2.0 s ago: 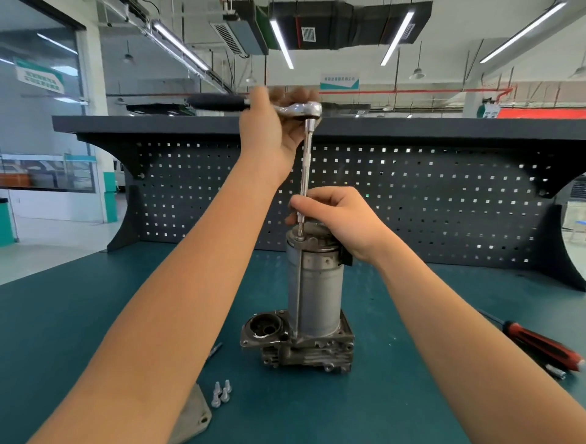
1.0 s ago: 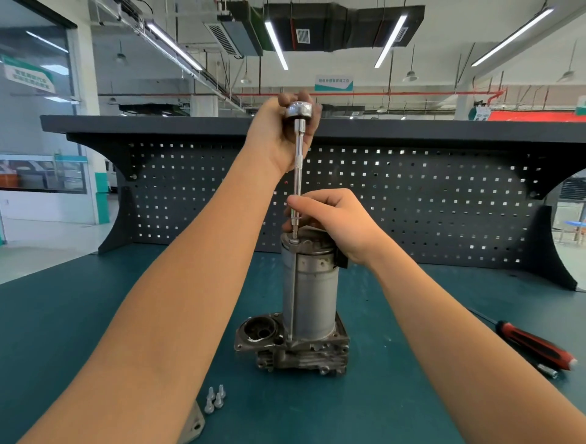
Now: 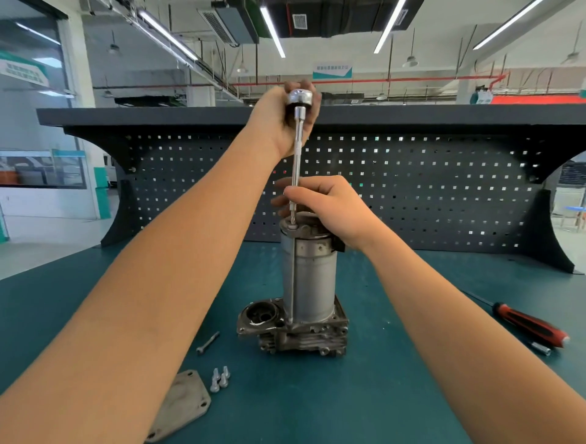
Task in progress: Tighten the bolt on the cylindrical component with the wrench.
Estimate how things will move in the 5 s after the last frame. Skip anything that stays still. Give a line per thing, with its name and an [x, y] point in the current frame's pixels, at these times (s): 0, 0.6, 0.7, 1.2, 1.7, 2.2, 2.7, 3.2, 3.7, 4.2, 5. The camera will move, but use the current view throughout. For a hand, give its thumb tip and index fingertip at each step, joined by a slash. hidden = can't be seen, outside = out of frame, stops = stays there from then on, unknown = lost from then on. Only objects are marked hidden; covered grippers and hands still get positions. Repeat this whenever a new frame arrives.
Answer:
ratchet wrench with black grip and extension: [299, 103] [290, 91] [285, 93] [295, 93] [281, 96] [279, 93] [291, 95] [272, 97] [273, 98] [285, 93] [274, 90]
left hand: [295, 91]/[302, 89] [245, 43]/[283, 72] [240, 45]/[277, 74] [281, 64]/[293, 79] [264, 73]/[273, 84] [257, 54]/[290, 72] [278, 68]/[295, 76] [249, 77]/[261, 76] [252, 79]/[262, 77] [259, 53]/[282, 65] [276, 51]/[277, 68]
right hand: [284, 190]/[275, 193] [281, 191]/[276, 210] [276, 192]/[276, 212] [281, 188]/[281, 205] [275, 190]/[275, 203] [282, 190]/[276, 198] [284, 178]/[283, 199] [291, 172]/[287, 199] [307, 280]/[289, 208] [286, 269]/[283, 215] [285, 265]/[286, 201]

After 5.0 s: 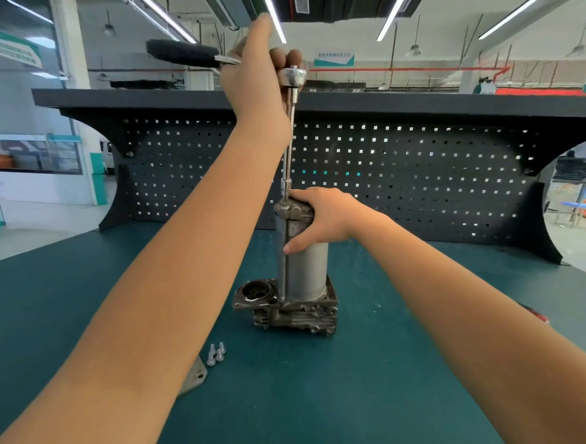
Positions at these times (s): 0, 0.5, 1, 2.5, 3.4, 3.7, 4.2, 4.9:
ratchet wrench with black grip and extension: [272, 73] [269, 80] [272, 83] [276, 76] [266, 75] [256, 85] [263, 86] [258, 81]
left hand: [274, 34]/[275, 51] [286, 84]/[288, 72] [308, 69]/[313, 88] [262, 51]/[275, 51] [294, 66]/[307, 85] [277, 72]/[283, 78] [277, 68]/[302, 90] [276, 65]/[297, 85]
right hand: [280, 247]/[282, 186] [283, 248]/[279, 190] [282, 247]/[279, 187] [285, 254]/[284, 178] [319, 237]/[282, 196] [308, 245]/[279, 198] [297, 250]/[278, 198] [311, 246]/[277, 197]

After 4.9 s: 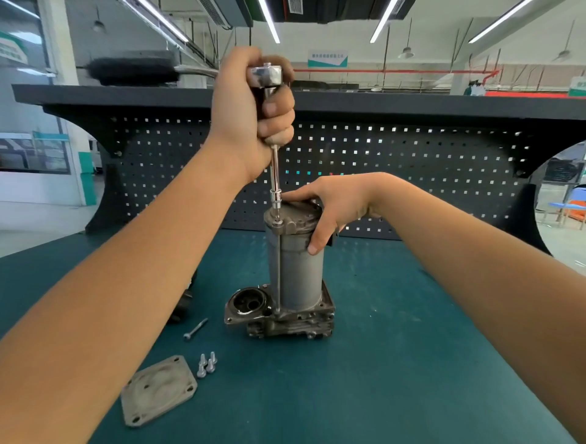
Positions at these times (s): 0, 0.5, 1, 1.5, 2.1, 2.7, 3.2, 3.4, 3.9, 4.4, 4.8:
ratchet wrench with black grip and extension: [250, 77] [266, 82] [239, 91] [238, 80] [249, 83] [235, 94] [273, 86] [291, 81] [287, 84] [296, 86] [297, 86]
left hand: [269, 60]/[291, 81] [261, 51]/[297, 83] [257, 73]/[264, 81] [251, 64]/[275, 88] [256, 63]/[281, 86] [252, 83]/[257, 89] [286, 79]/[304, 93] [309, 71]/[326, 94] [306, 70]/[322, 90] [322, 71]/[332, 91] [315, 77]/[331, 93]
right hand: [306, 251]/[271, 199] [306, 241]/[279, 199] [301, 238]/[275, 198] [294, 236]/[273, 197] [294, 236]/[278, 194] [292, 234]/[281, 184] [266, 250]/[305, 219] [270, 252]/[305, 228] [269, 251]/[305, 224] [274, 258]/[306, 229] [284, 247]/[310, 219]

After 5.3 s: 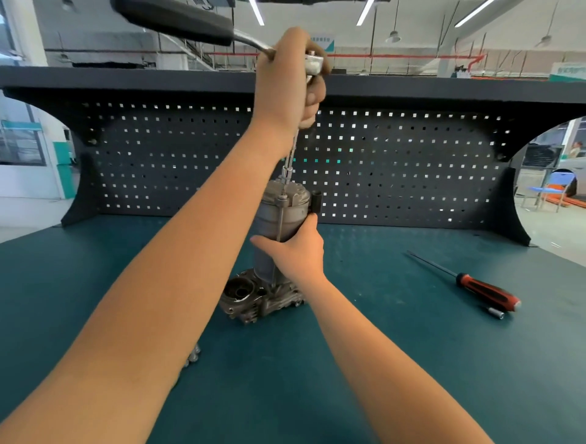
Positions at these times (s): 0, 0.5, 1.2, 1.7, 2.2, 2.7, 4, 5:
ratchet wrench with black grip and extension: [287, 58] [272, 63] [289, 64] [283, 58] [305, 55] [289, 60] [390, 98] [272, 10]
grey cylindrical component with cast metal base: [274, 254] [277, 256] [279, 254] [277, 253] [277, 252] [280, 254] [286, 265] [285, 253]
left hand: [306, 52]/[320, 74] [295, 54]/[307, 66] [310, 58]/[317, 68] [304, 48]/[322, 78] [317, 55]/[335, 80] [316, 57]/[329, 83] [378, 100]/[390, 129] outside/[300, 20]
right hand: [250, 234]/[289, 218] [253, 243]/[288, 214] [257, 244]/[292, 216] [252, 240]/[291, 216] [252, 239]/[293, 215] [258, 246]/[295, 213] [262, 253]/[294, 226] [269, 259]/[298, 222]

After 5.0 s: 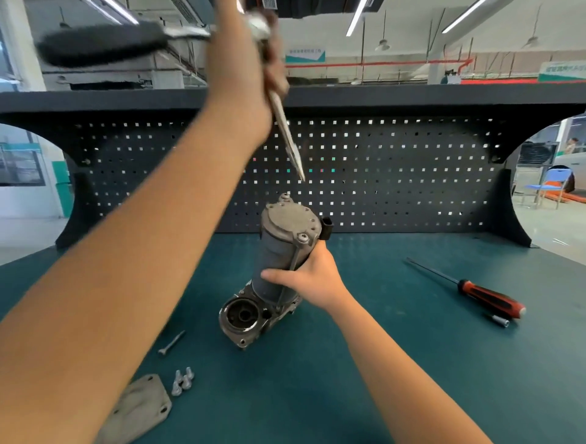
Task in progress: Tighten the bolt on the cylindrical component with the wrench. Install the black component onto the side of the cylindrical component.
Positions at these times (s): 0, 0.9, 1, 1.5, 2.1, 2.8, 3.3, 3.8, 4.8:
ratchet wrench with black grip and extension: [236, 33] [140, 320] [145, 323] [157, 352] [157, 352] [157, 352] [157, 352] [157, 352] [67, 234]
grey cylindrical component with cast metal base: [279, 268] [274, 271] [274, 271] [275, 271] [280, 275] [331, 309] [332, 323] [317, 334] [323, 351]
left hand: [252, 10]/[278, 36] [137, 329]/[136, 317] [148, 326]/[148, 314] [248, 275]/[216, 243] [298, 282]/[279, 240] [335, 339]/[341, 251] [316, 353]/[351, 281] [265, 293]/[286, 246] [82, 226]/[103, 223]
right hand: [263, 275]/[292, 235] [261, 270]/[292, 236] [261, 270]/[293, 235] [260, 273]/[291, 237] [333, 226]/[327, 253] [374, 291]/[363, 301] [353, 342]/[356, 322] [333, 372]/[343, 334] [380, 306]/[380, 317]

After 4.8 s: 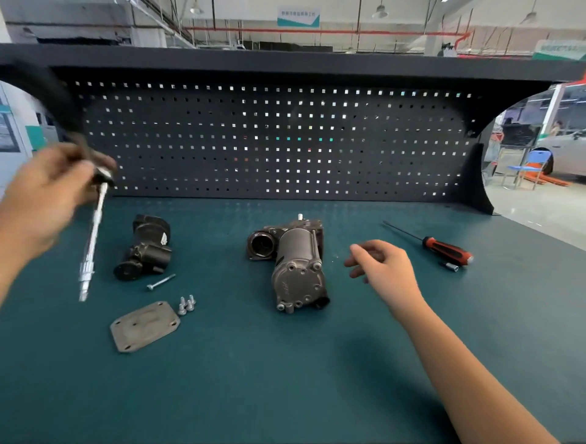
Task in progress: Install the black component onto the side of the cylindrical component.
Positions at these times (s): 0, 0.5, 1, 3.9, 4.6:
ratchet wrench with black grip and extension: [94, 168] hidden [294, 400] [310, 351] [328, 361]
left hand: [93, 173]/[113, 170] [205, 185]/[249, 224] [312, 373]/[271, 385] [332, 284]/[317, 320] [384, 347]/[381, 365]
right hand: [350, 245]/[349, 253] [250, 326]/outside [315, 287]/[303, 286] [300, 279]/[287, 288] [294, 280]/[290, 295]

